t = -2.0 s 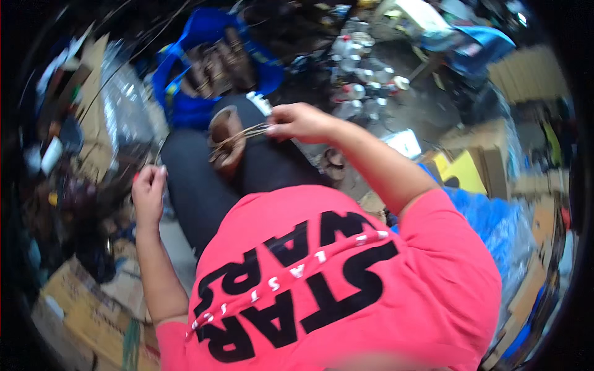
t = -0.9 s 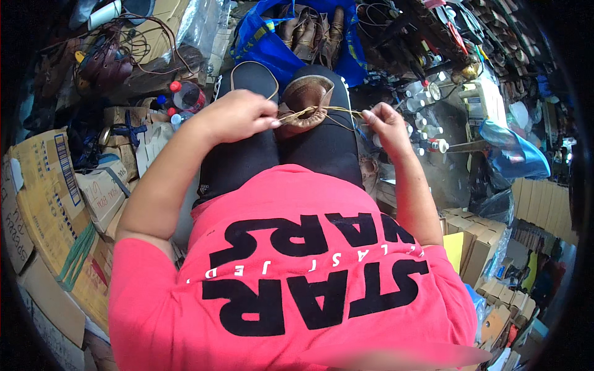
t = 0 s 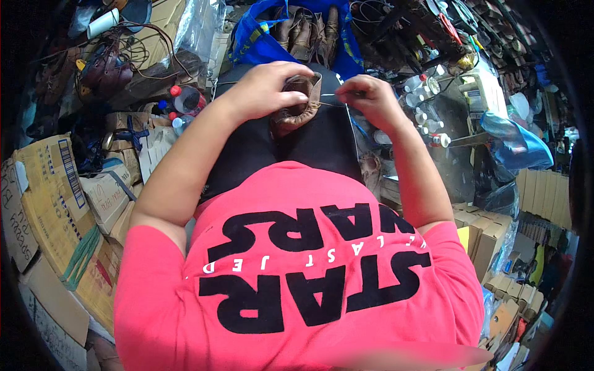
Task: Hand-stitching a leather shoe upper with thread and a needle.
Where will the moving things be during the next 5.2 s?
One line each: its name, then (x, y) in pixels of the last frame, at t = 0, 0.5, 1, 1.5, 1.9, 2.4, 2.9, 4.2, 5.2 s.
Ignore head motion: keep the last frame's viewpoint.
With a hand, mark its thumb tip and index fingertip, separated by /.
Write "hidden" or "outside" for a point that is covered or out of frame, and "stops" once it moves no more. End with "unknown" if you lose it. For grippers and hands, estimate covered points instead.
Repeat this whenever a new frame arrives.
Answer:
tan stitching thread: (330, 105) (330, 105) (326, 121) (293, 102) (294, 100) (319, 114) stops
metal sewing needle: (329, 95) (322, 102) hidden hidden hidden hidden (336, 91) (327, 109) (320, 106)
left hand: (302, 96)/(307, 78) (313, 102)/(318, 101) (303, 106)/(316, 104) (245, 106)/(249, 96) (235, 44)/(237, 71) (286, 124)/(287, 103) (301, 102)/(305, 95) (309, 105)/(322, 104) (314, 106)/(322, 102)
right hand: (344, 99)/(340, 92) (329, 110)/(326, 104) (334, 111)/(321, 108) (330, 130)/(335, 118) (382, 74)/(378, 101) (333, 95)/(328, 67) (329, 99)/(343, 94) (347, 121)/(335, 111) (336, 114)/(324, 104)

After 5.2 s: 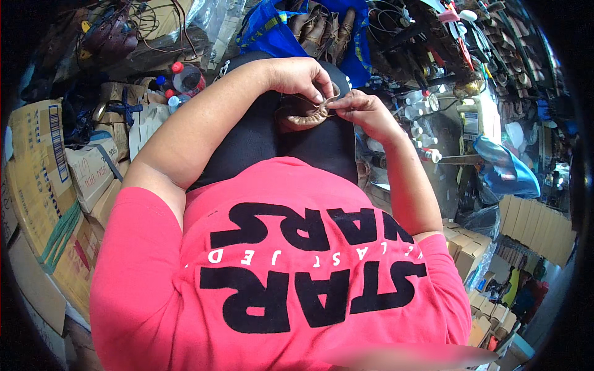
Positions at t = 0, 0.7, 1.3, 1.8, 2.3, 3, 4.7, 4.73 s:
tan stitching thread: (330, 114) (312, 99) (310, 95) (237, 78) (237, 75) (322, 105) (311, 106) (309, 101)
metal sewing needle: (325, 106) (322, 107) (324, 107) (324, 106) (319, 103) (305, 104) hidden hidden
metal sewing needle: hidden hidden (313, 105) (317, 105) (326, 105) (337, 105) hidden hidden
left hand: (319, 105)/(327, 101) (294, 100)/(306, 93) (296, 103)/(306, 100) (301, 102)/(312, 101) (302, 104)/(312, 99) (298, 104)/(295, 100) unknown
right hand: (339, 115)/(329, 104) (338, 126)/(327, 112) (344, 117)/(329, 109) (340, 117)/(328, 107) (339, 119)/(329, 106) (340, 112)/(344, 107) (443, 170)/(446, 163) (443, 175)/(448, 167)

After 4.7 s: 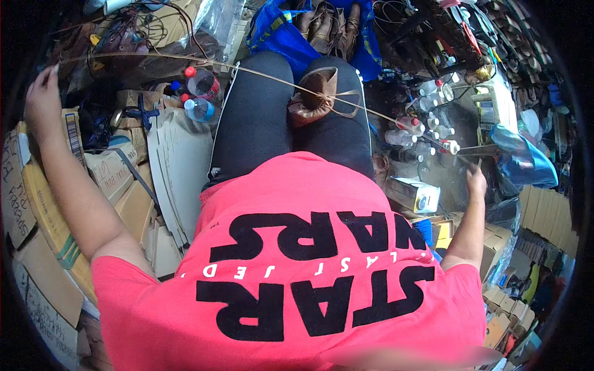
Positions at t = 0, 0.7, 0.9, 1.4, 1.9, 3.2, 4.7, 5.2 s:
tan stitching thread: (320, 95) (314, 96) (312, 96) (323, 97) (323, 97) (326, 99) (315, 107) (353, 116)
metal sewing needle: hidden hidden hidden hidden (340, 94) hidden hidden (366, 105)
left hand: (66, 61)/(64, 57) (240, 91)/(234, 99) (233, 87)/(230, 97) (266, 75)/(270, 50) (331, 96)/(330, 93) (301, 101)/(300, 85) (324, 91)/(331, 78) (338, 98)/(338, 95)
right hand: (461, 168)/(465, 160) (372, 117)/(375, 123) (349, 118)/(348, 113) (381, 102)/(376, 92) (351, 92)/(349, 88) (352, 100)/(350, 95) (336, 99)/(347, 102) (372, 122)/(377, 131)

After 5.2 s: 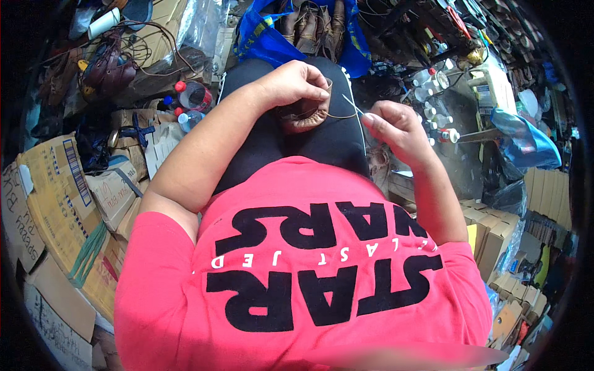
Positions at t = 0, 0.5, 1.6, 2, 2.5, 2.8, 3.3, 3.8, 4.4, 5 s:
tan stitching thread: (340, 117) (333, 116) (300, 118) (294, 89) (315, 93) (315, 93) (303, 103) (316, 93) (331, 113) (321, 99)
metal sewing needle: hidden hidden hidden (297, 117) (311, 104) (312, 105) (298, 110) (313, 106) (316, 106) (333, 94)
metal sewing needle: (352, 104) (329, 110) (320, 106) (317, 106) (322, 106) (321, 105) (317, 107) (323, 105) (323, 105) hidden
left hand: (324, 99)/(324, 96) (312, 103)/(325, 101) (308, 96)/(319, 90) (284, 118)/(292, 110) (296, 104)/(302, 97) (294, 103)/(301, 97) (286, 114)/(290, 109) (297, 105)/(303, 101) (307, 106)/(313, 100) (312, 107)/(312, 103)
right hand: (360, 121)/(366, 129) (345, 117)/(338, 110) (330, 116)/(327, 107) (334, 126)/(325, 112) (344, 116)/(328, 107) (348, 113)/(328, 106) (341, 122)/(327, 110) (351, 114)/(328, 106) (343, 114)/(326, 106) (325, 110)/(327, 107)

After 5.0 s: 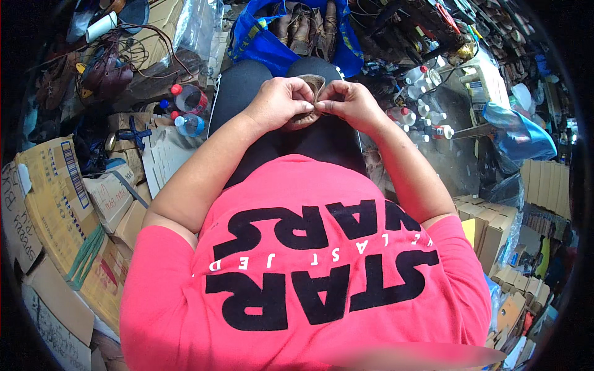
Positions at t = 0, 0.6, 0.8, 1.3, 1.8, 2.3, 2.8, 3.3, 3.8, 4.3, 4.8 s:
tan stitching thread: (316, 97) (333, 100) (333, 92) (311, 102) (300, 99) (311, 102) (327, 103) (302, 100) (333, 105) stops
metal sewing needle: (327, 92) (343, 81) (348, 78) hidden hidden hidden hidden hidden (324, 91) (319, 98) (317, 103)
left hand: (307, 105)/(307, 101) (303, 102)/(304, 100) (305, 100)/(304, 99) (234, 105)/(235, 105) (213, 103)/(212, 100) (251, 109)/(259, 76) (254, 113)/(258, 93) (221, 104)/(220, 102) (305, 93)/(306, 75) (312, 99)/(313, 95) (305, 103)/(318, 100)
right hand: (320, 107)/(322, 104) (357, 95)/(359, 94) (357, 78)/(360, 74) (361, 100)/(361, 99) (359, 121)/(353, 107) (354, 117)/(351, 100) (381, 96)/(386, 107) (387, 97)/(391, 109) (341, 93)/(336, 86) (330, 100)/(326, 95) (333, 111)/(326, 105)

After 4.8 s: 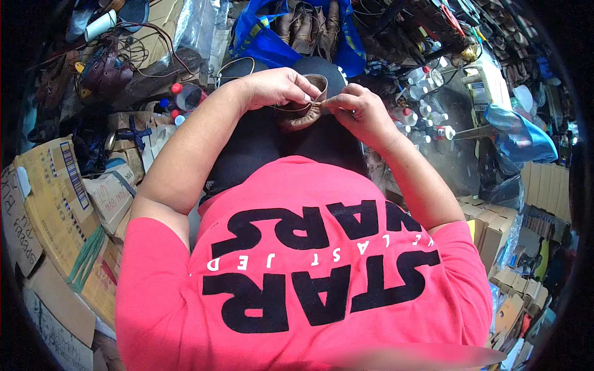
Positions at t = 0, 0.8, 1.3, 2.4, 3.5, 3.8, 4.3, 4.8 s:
tan stitching thread: (288, 109) (307, 104) (310, 98) (302, 111) (330, 115) (330, 114) (335, 115) (329, 113)
left hand: (307, 104)/(321, 100) (275, 110)/(283, 89) (248, 45)/(250, 76) (308, 93)/(308, 82) (314, 102)/(324, 101) (318, 100)/(325, 99) (313, 100)/(321, 97) (312, 101)/(320, 97)
right hand: (336, 112)/(328, 106) (338, 104)/(334, 101) (374, 66)/(369, 91) (322, 101)/(334, 104) (339, 116)/(334, 109) (337, 111)/(332, 105) (337, 104)/(329, 99) (336, 110)/(329, 102)

